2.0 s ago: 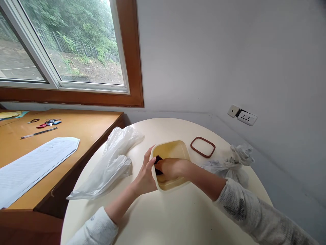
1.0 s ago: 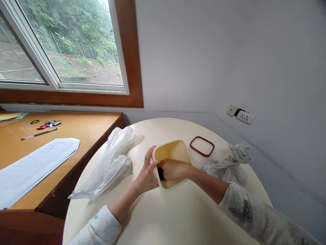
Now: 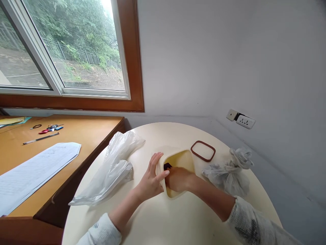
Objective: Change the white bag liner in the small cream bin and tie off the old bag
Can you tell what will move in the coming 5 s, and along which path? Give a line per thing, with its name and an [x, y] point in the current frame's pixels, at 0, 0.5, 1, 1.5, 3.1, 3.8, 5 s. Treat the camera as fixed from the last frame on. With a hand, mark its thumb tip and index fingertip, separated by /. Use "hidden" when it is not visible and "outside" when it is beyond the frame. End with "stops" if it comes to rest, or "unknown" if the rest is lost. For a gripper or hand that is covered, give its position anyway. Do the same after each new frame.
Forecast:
small cream bin: [178, 173] [170, 162] [168, 154] [167, 158] [166, 154] [167, 155] [168, 161]
purple cloth: [166, 178] [168, 178] [159, 167] [161, 175] [166, 170] [158, 170] [168, 175]
left hand: [166, 179]/[170, 171] [165, 178]/[158, 155] [159, 166]/[151, 151] [160, 167]/[151, 149] [160, 169]/[146, 145] [160, 165]/[148, 148] [164, 175]/[153, 148]

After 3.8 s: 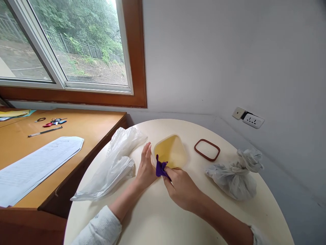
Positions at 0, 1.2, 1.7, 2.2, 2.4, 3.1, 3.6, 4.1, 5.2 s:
small cream bin: [170, 154] [172, 160] [174, 148] [170, 151] [169, 152] [173, 158] [173, 158] [169, 153] [166, 147]
purple cloth: [161, 169] [171, 174] [167, 165] [157, 164] [160, 169] [164, 157] [175, 165] [207, 157] [154, 167]
left hand: [162, 164]/[151, 146] [167, 174]/[156, 146] [161, 165]/[153, 145] unknown
right hand: [166, 177]/[163, 180] [180, 181]/[174, 177] [177, 170]/[172, 172] [160, 173]/[158, 173] [168, 178]/[165, 181] [163, 169]/[160, 166] [180, 170]/[179, 173] [213, 155]/[209, 155] [162, 172]/[156, 178]

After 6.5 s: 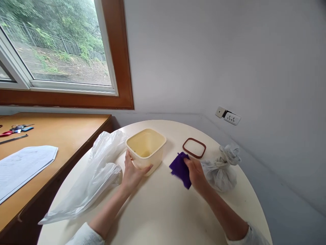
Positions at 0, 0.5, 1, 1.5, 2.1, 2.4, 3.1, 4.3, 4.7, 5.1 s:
small cream bin: [146, 151] [147, 145] stops
purple cloth: [181, 169] [187, 145] [184, 149] [184, 151] [164, 184] [165, 183] [166, 197] [159, 202] [165, 191] [168, 189]
brown bin rim ring: [194, 148] [194, 148] [196, 148] [188, 140] [175, 167] [173, 164] [166, 178] [164, 178] [154, 187] [158, 207]
left hand: [151, 163]/[130, 147] [146, 161]/[131, 147] [145, 164]/[144, 158] [148, 166]/[150, 164] [164, 174]/[159, 184] [160, 170]/[160, 179] [152, 163]/[152, 174] [153, 166]/[155, 161] [150, 166]/[151, 164] [159, 177]/[163, 176]
right hand: [184, 158]/[185, 169] [191, 148]/[190, 146] [186, 152]/[186, 151] [187, 152]/[186, 146] [169, 188]/[164, 185] [171, 185]/[165, 183] [170, 196]/[167, 194] [164, 206]/[161, 202] [174, 191]/[166, 194] [175, 188]/[167, 192]

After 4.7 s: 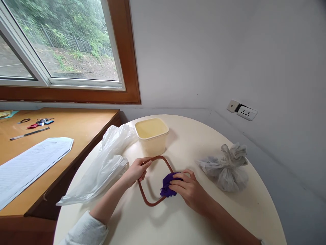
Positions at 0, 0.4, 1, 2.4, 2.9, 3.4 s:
purple cloth: [170, 185] [172, 183] [181, 189] [190, 182] [190, 182] [186, 181]
brown bin rim ring: [157, 181] [161, 200] [160, 185] [160, 193] [160, 192] [158, 195]
knotted old plastic bag: [227, 169] [227, 169] [227, 169] [221, 161] [198, 131] [197, 133]
left hand: [154, 160]/[156, 158] [163, 171]/[167, 170] [157, 163]/[160, 162] [149, 173]/[143, 185] [142, 181]/[139, 191] [138, 191]/[148, 189]
right hand: [178, 186]/[169, 189] [179, 183]/[171, 186] [186, 183]/[185, 187] [218, 175]/[220, 166] [197, 144]/[196, 135] [191, 185]/[183, 179]

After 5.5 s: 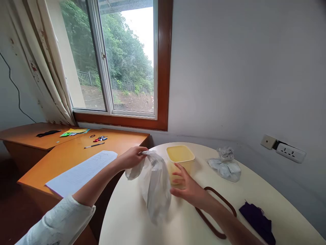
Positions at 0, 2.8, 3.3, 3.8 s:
loose white bag liner: [153, 182] [167, 137] [168, 142] [181, 140]
left hand: [149, 153]/[150, 157] [170, 111]/[170, 110] unknown
right hand: [172, 191]/[176, 165] [177, 163]/[178, 158] [184, 173]/[180, 166] [185, 145]/[185, 131]

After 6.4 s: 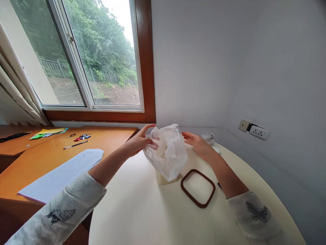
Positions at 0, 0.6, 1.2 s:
loose white bag liner: [166, 151] [168, 152] [169, 162]
left hand: [157, 141]/[157, 127] [145, 152]/[150, 139] [142, 176]/[143, 160]
right hand: [185, 140]/[182, 134] [195, 142]/[188, 140] [194, 160]/[192, 160]

